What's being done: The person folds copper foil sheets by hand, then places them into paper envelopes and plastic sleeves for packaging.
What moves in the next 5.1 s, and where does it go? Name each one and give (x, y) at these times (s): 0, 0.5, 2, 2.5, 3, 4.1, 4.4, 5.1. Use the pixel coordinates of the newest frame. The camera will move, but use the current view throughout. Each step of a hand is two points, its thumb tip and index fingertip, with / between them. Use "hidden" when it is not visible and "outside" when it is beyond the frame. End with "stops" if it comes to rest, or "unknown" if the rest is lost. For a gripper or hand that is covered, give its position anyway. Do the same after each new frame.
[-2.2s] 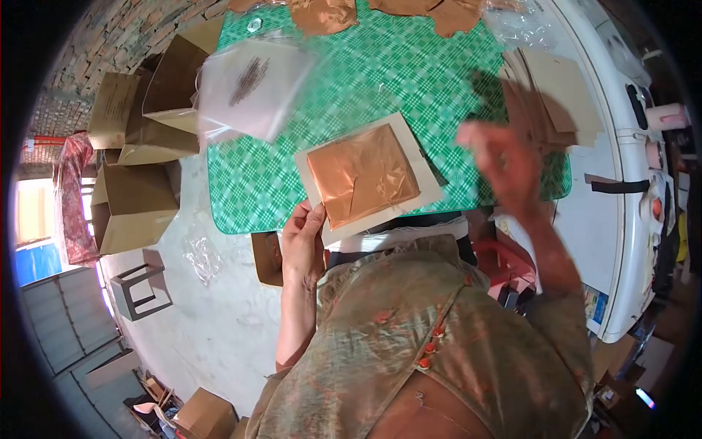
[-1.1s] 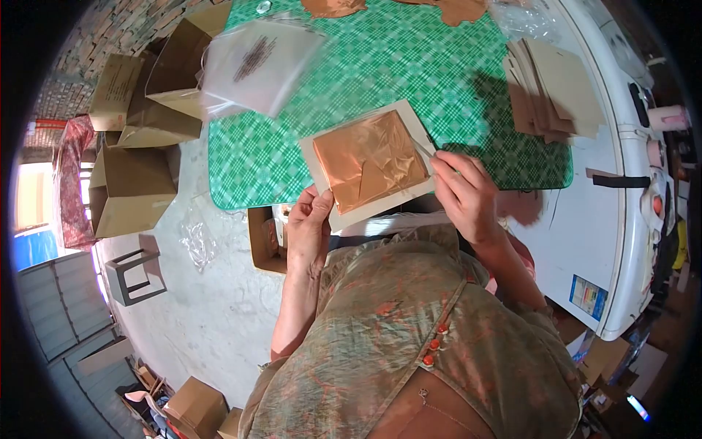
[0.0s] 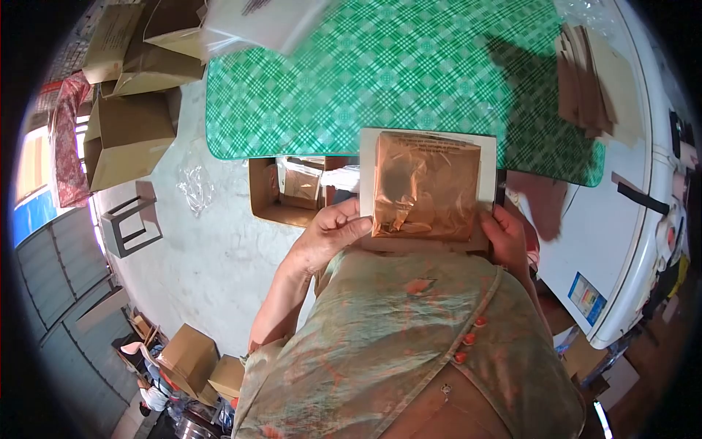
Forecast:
copper foil packet on card in clear sleeve: (426, 188) (424, 168) (412, 72) (437, 59) (439, 56) (397, 66) stops
left hand: (369, 224)/(382, 210) (368, 214)/(379, 201) (368, 136)/(353, 146) (372, 123)/(356, 97) (433, 112)/(447, 76) (417, 130)/(413, 80) (422, 123)/(423, 74) (418, 123)/(433, 75)
right hand: (481, 211)/(469, 212) (481, 210)/(470, 194) (477, 128)/(496, 111) (425, 168)/(429, 131) (427, 158)/(431, 133) (416, 171)/(431, 132) (419, 168)/(434, 128) (429, 161)/(432, 133)

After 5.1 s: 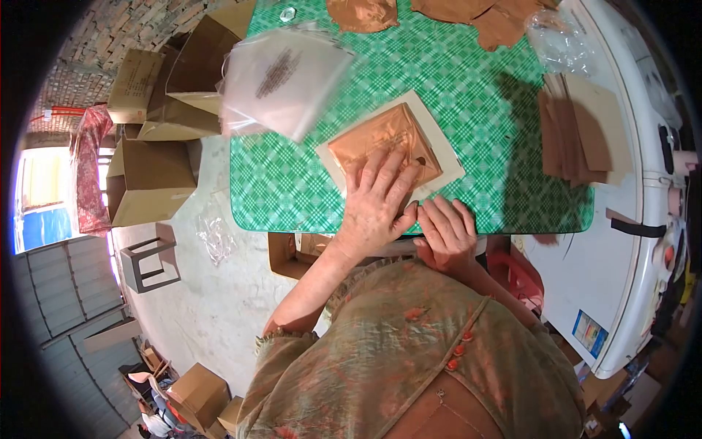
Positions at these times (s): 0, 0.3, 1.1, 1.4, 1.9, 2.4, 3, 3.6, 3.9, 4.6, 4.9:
copper foil packet on card in clear sleeve: (388, 154) (390, 160) (386, 163) (388, 182) (389, 212) (396, 223) (391, 216) (392, 216) (389, 221) (379, 213) (377, 211)
left hand: (409, 205)/(419, 164) (400, 224)/(422, 195) (411, 248)/(423, 205) (374, 233)/(360, 195) (340, 245)/(331, 234) (343, 248)/(344, 247) (337, 253)/(348, 243) (357, 265)/(358, 244) (361, 271)/(361, 251) (356, 265)/(352, 242) (355, 263)/(351, 242)
right hand: (420, 236)/(422, 212) (456, 177)/(459, 155) (404, 96)/(409, 101) (429, 116)/(430, 123) (443, 163)/(441, 160) (438, 161)/(443, 168) (433, 150)/(441, 166) (451, 257)/(449, 240) (441, 265)/(441, 242) (434, 257)/(430, 242) (432, 254)/(429, 248)

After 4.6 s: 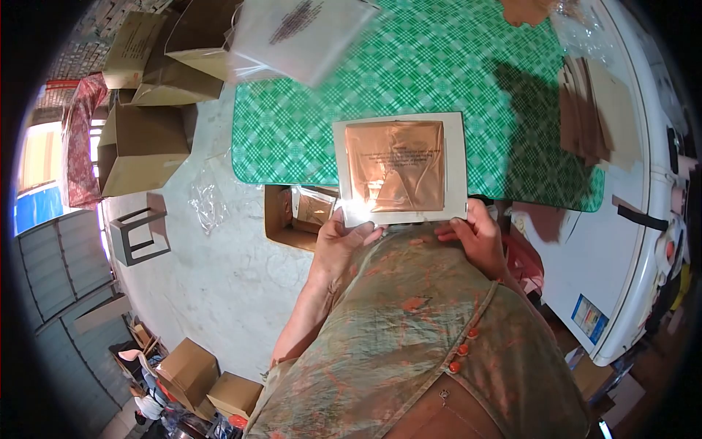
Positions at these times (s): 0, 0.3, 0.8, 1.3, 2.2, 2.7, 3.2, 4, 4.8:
right hand: (453, 220)/(450, 204) (452, 217)/(448, 210) (453, 213)/(452, 208) (452, 213)/(452, 210) (404, 116)/(404, 110) (389, 106)/(407, 115) (392, 108)/(408, 116) (380, 115)/(390, 110) (462, 218)/(465, 197)

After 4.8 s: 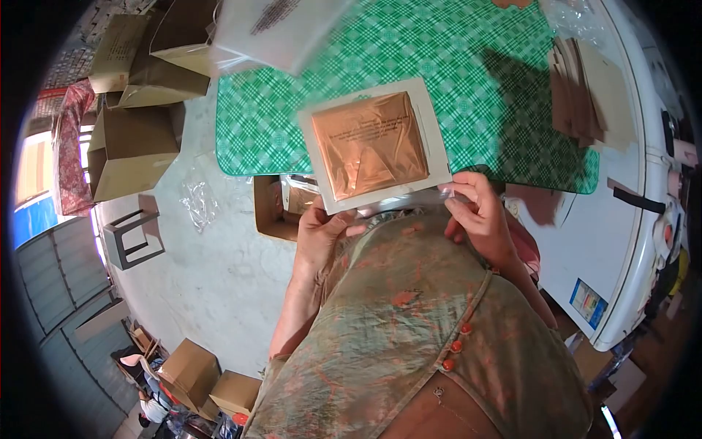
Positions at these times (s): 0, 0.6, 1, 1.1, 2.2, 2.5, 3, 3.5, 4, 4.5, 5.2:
copper foil packet on card in clear sleeve: (372, 146) (367, 150) (380, 151) (383, 153) (391, 151) (393, 149) (394, 145) (379, 111) (378, 104) stops
left hand: (349, 209)/(345, 186) (344, 214)/(343, 195) (356, 213)/(352, 189) (358, 213)/(352, 188) (360, 204)/(350, 183) (352, 205)/(351, 192) (350, 197)/(348, 189) (339, 169)/(307, 147) (425, 136)/(430, 88) stops
right hand: (453, 201)/(455, 180) (449, 193)/(452, 181) (447, 197)/(455, 179) (447, 200)/(456, 180) (449, 199)/(461, 182) (449, 199)/(462, 181) (449, 196)/(462, 178) (445, 151)/(459, 130) (447, 145)/(458, 127) (464, 167)/(461, 155) (476, 182)/(468, 162)

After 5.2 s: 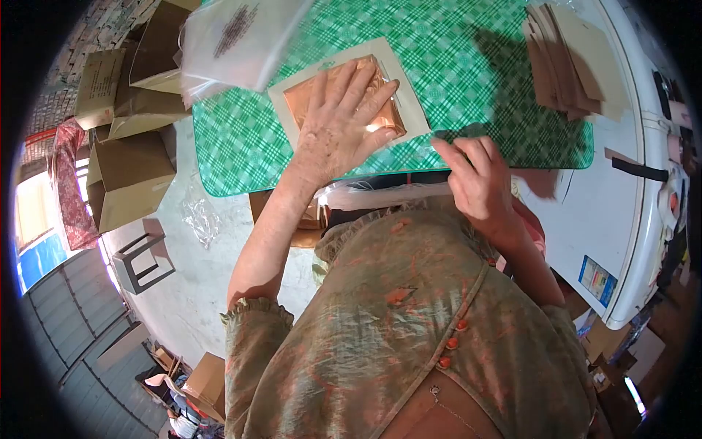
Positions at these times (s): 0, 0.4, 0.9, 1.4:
right hand: (456, 172)/(443, 154) (442, 155)/(439, 147) (436, 169)/(437, 165) (402, 259)/(400, 258)

